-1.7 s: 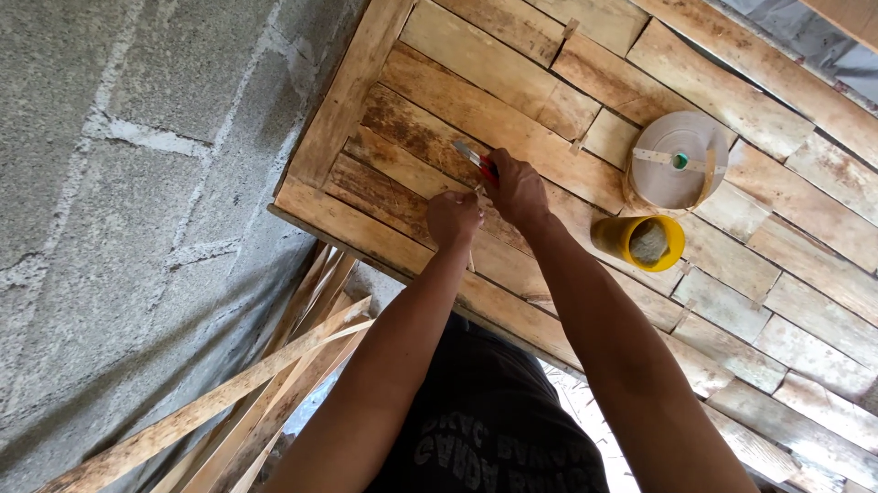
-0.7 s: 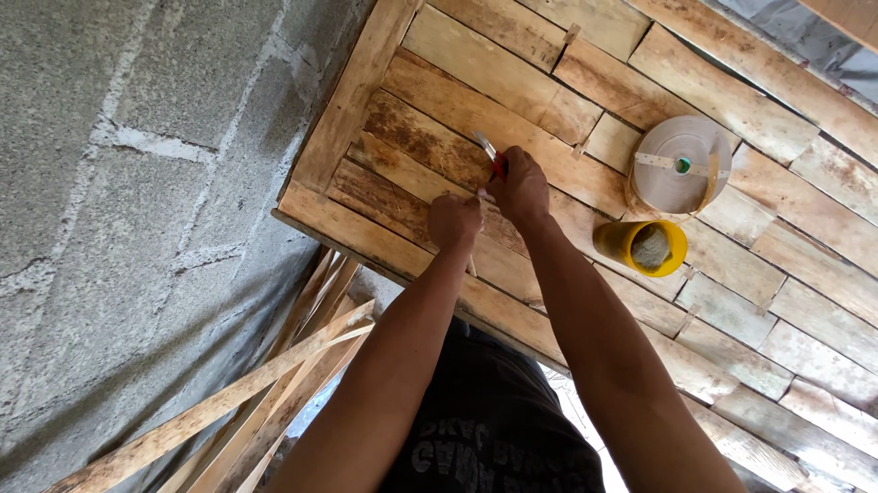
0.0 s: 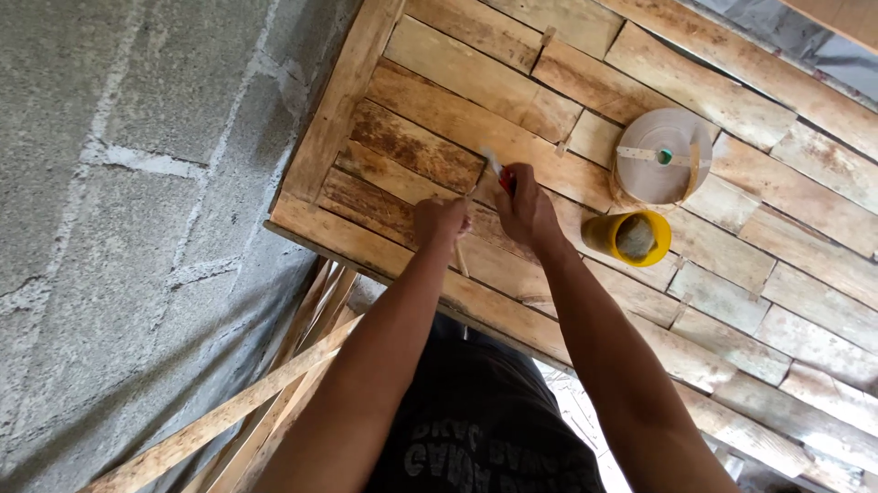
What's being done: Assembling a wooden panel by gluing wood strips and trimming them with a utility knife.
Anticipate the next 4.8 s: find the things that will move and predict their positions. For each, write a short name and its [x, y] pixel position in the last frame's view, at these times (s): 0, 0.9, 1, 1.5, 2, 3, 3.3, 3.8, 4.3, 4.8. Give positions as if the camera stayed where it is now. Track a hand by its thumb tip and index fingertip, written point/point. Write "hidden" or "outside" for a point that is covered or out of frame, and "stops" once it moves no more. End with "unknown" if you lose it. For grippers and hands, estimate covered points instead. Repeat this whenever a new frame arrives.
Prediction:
red utility knife: [508, 182] [505, 215] [506, 216] [502, 213] [505, 216] [491, 181] [492, 200] [467, 228] [458, 234] [451, 208]
strip of brown paper tape: [458, 242] [458, 247] [458, 248] [459, 249] [461, 249] [437, 223] [401, 229] [423, 258] [438, 246] [442, 238]
left hand: [464, 202]/[462, 216] [459, 206]/[461, 207] [458, 206]/[460, 207] [461, 207]/[465, 209] [461, 205]/[466, 207] [432, 187]/[431, 188] [401, 197]/[402, 200] [412, 246]/[413, 243] [444, 247]/[449, 244] [445, 224]/[445, 239]
right hand: [495, 192]/[507, 175] [490, 217]/[491, 202] [492, 217]/[492, 204] [490, 214]/[490, 204] [489, 216]/[489, 207] [472, 195]/[495, 176] [477, 208]/[496, 186] [449, 233]/[453, 224] [446, 247]/[455, 237] [449, 215]/[455, 203]

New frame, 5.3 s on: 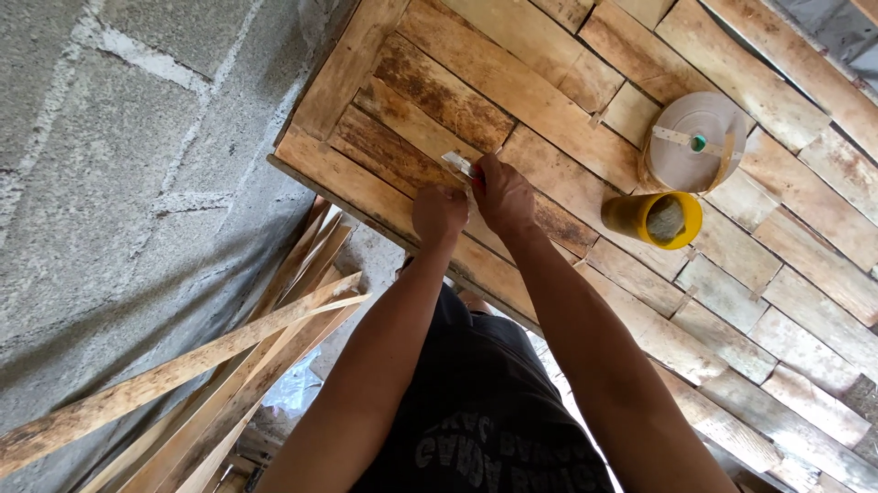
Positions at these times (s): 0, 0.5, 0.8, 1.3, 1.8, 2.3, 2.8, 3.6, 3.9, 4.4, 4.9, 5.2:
red utility knife: [477, 177] [493, 168] [504, 165] [499, 168] [503, 212] [502, 212] [501, 209] [550, 262] [590, 288] [686, 310] [711, 313] [693, 290]
strip of brown paper tape: [466, 200] [467, 200] [469, 202] [467, 204] [456, 217] [458, 217] [460, 215] [388, 184] [517, 253] [643, 286] [664, 284] [659, 276]
left hand: [457, 189]/[452, 199] [461, 188]/[461, 202] [463, 191]/[461, 204] [462, 189]/[460, 206] [459, 199]/[461, 200] [460, 199]/[462, 200] [461, 197]/[464, 199] [387, 171]/[385, 167] [527, 244]/[524, 242] [637, 285]/[638, 283] [654, 279]/[653, 279] [654, 277]/[649, 272]
right hand: [474, 179]/[480, 170] [478, 176]/[500, 165] [484, 170]/[506, 168] [483, 176]/[502, 163] [494, 215]/[494, 197] [492, 214]/[492, 199] [492, 214]/[489, 198] [530, 259]/[543, 238] [558, 279]/[572, 254] [645, 293]/[666, 276] [677, 286]/[697, 289] [670, 278]/[692, 279]

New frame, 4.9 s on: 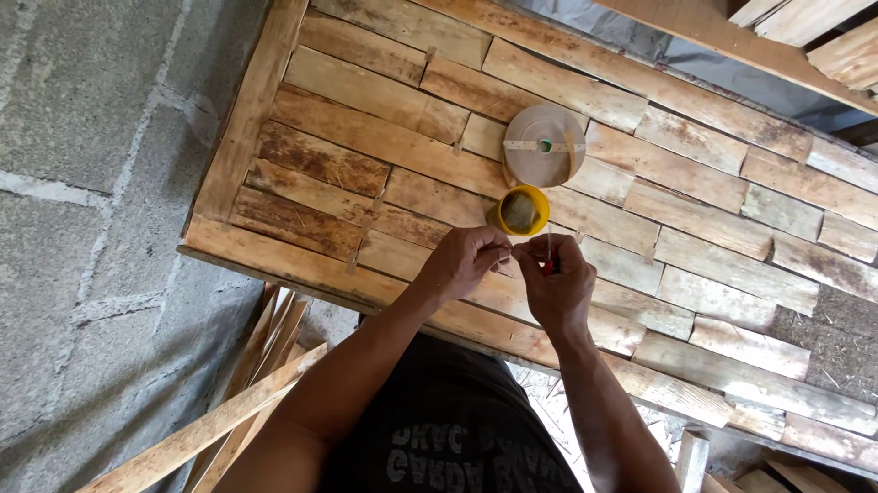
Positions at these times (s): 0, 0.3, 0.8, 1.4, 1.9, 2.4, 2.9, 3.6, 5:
red utility knife: [550, 266] [535, 252] [527, 219] [540, 206] [532, 195] [594, 156] [511, 227] [386, 156] [386, 150]
strip of brown paper tape: [512, 253] [509, 249] [485, 266] [488, 246] [493, 243] [543, 191] [469, 241] [381, 180] [386, 173]
left hand: [506, 253]/[508, 253] [507, 251]/[506, 249] [504, 241]/[483, 203] [498, 223]/[482, 203] [521, 230]/[513, 207] [520, 229]/[502, 188] [478, 262]/[479, 219] [393, 187]/[394, 199] [383, 175]/[385, 188]
right hand: [516, 251]/[533, 249] [513, 248]/[531, 243] [512, 222]/[529, 215] [528, 207]/[543, 201] [523, 200]/[535, 190] [584, 156]/[598, 157] [496, 234]/[509, 218] [383, 161]/[388, 154] [380, 151]/[383, 142]

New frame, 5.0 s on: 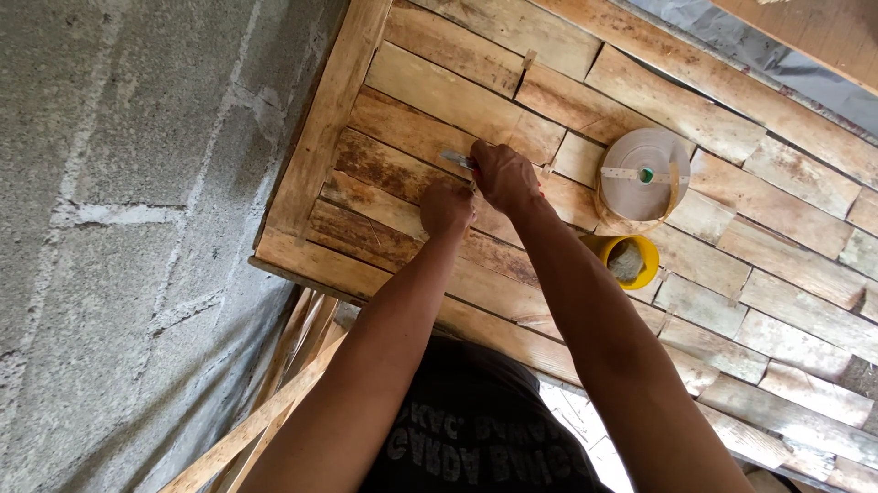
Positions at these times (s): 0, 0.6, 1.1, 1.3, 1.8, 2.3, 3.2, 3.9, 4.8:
red utility knife: [480, 168] [501, 148] [496, 155] [511, 164] [514, 212] [516, 212] [509, 212] [514, 201] [513, 157]
strip of brown paper tape: [473, 190] [478, 181] [475, 187] [474, 192] [463, 209] [466, 209] [463, 211] [443, 208] [376, 224]
left hand: [467, 189]/[467, 203] [466, 189]/[466, 202] [467, 188]/[469, 202] [467, 188]/[467, 207] [468, 198]/[469, 201] [468, 200]/[470, 202] [469, 198]/[472, 202] [446, 190]/[449, 201] [373, 205]/[378, 207]
right hand: [473, 168]/[477, 158] [486, 157]/[497, 147] [477, 172]/[498, 152] [497, 175]/[514, 157] [500, 215]/[501, 197] [501, 209]/[500, 199] [497, 209]/[494, 199] [507, 203]/[512, 189] [481, 164]/[512, 152]

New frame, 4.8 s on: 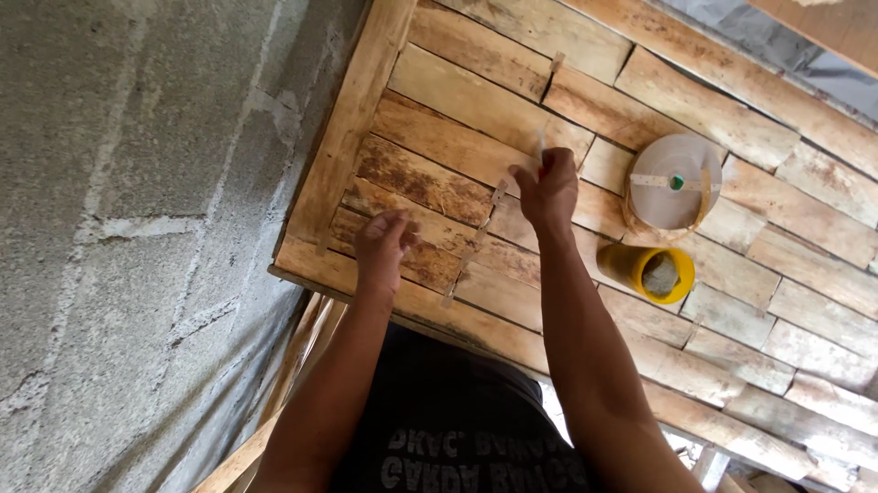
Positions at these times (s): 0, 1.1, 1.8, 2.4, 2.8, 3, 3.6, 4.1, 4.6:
red utility knife: [543, 164] [409, 86] [390, 55] [407, 52] [402, 55] [405, 54] [422, 101] [428, 107] [427, 107]
strip of brown paper tape: [403, 230] [390, 114] [381, 86] [385, 91] [381, 89] [382, 88] [381, 103] stops
left hand: [401, 211]/[405, 213] [392, 115]/[391, 123] [384, 89]/[378, 101] [380, 95]/[376, 98] [382, 88]/[376, 99] [378, 93]/[374, 99] [376, 106]/[369, 90] [381, 106]/[369, 89] [383, 100]/[372, 84]
right hand: [510, 171]/[543, 159] [396, 105]/[406, 96] [380, 57]/[391, 54] [401, 62]/[407, 46] [386, 77]/[405, 54] [388, 64]/[410, 41] [414, 104]/[410, 86] stops

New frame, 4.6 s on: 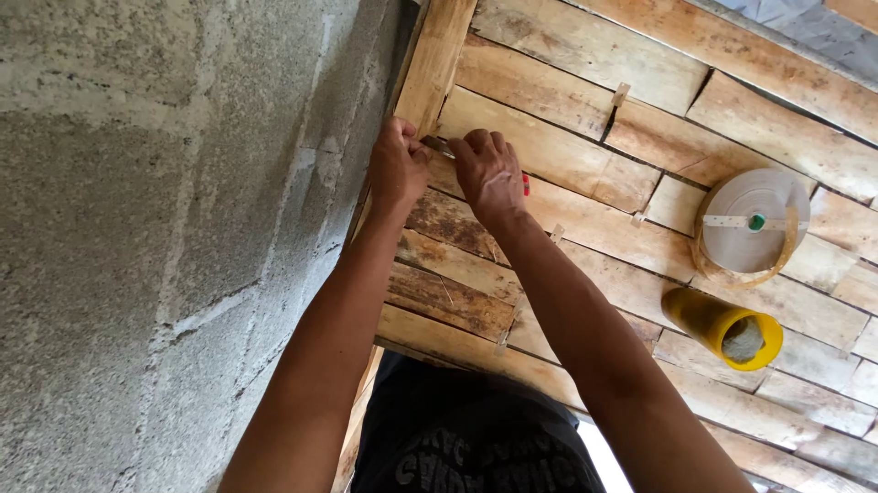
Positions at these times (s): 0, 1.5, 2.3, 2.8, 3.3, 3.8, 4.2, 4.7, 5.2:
red utility knife: [476, 163] [476, 170] [480, 157] [531, 135] stops
strip of brown paper tape: [418, 148] [414, 154] [412, 156] [405, 165] [405, 177] [427, 159] [423, 141] [425, 133] [427, 130]
left hand: [423, 147]/[412, 132] [418, 154]/[406, 132] [411, 155]/[398, 137] [409, 167]/[388, 144] [400, 186]/[374, 164] [403, 205]/[374, 181] [407, 191]/[396, 189] [404, 182]/[396, 140] [405, 173]/[420, 131]
right hand: [462, 159]/[453, 144] [459, 166]/[451, 149] [463, 151]/[461, 141] [503, 137]/[523, 99] [431, 163]/[429, 156] [454, 132]/[471, 113] [443, 117]/[457, 88] [433, 115]/[443, 90] [438, 114]/[443, 88]

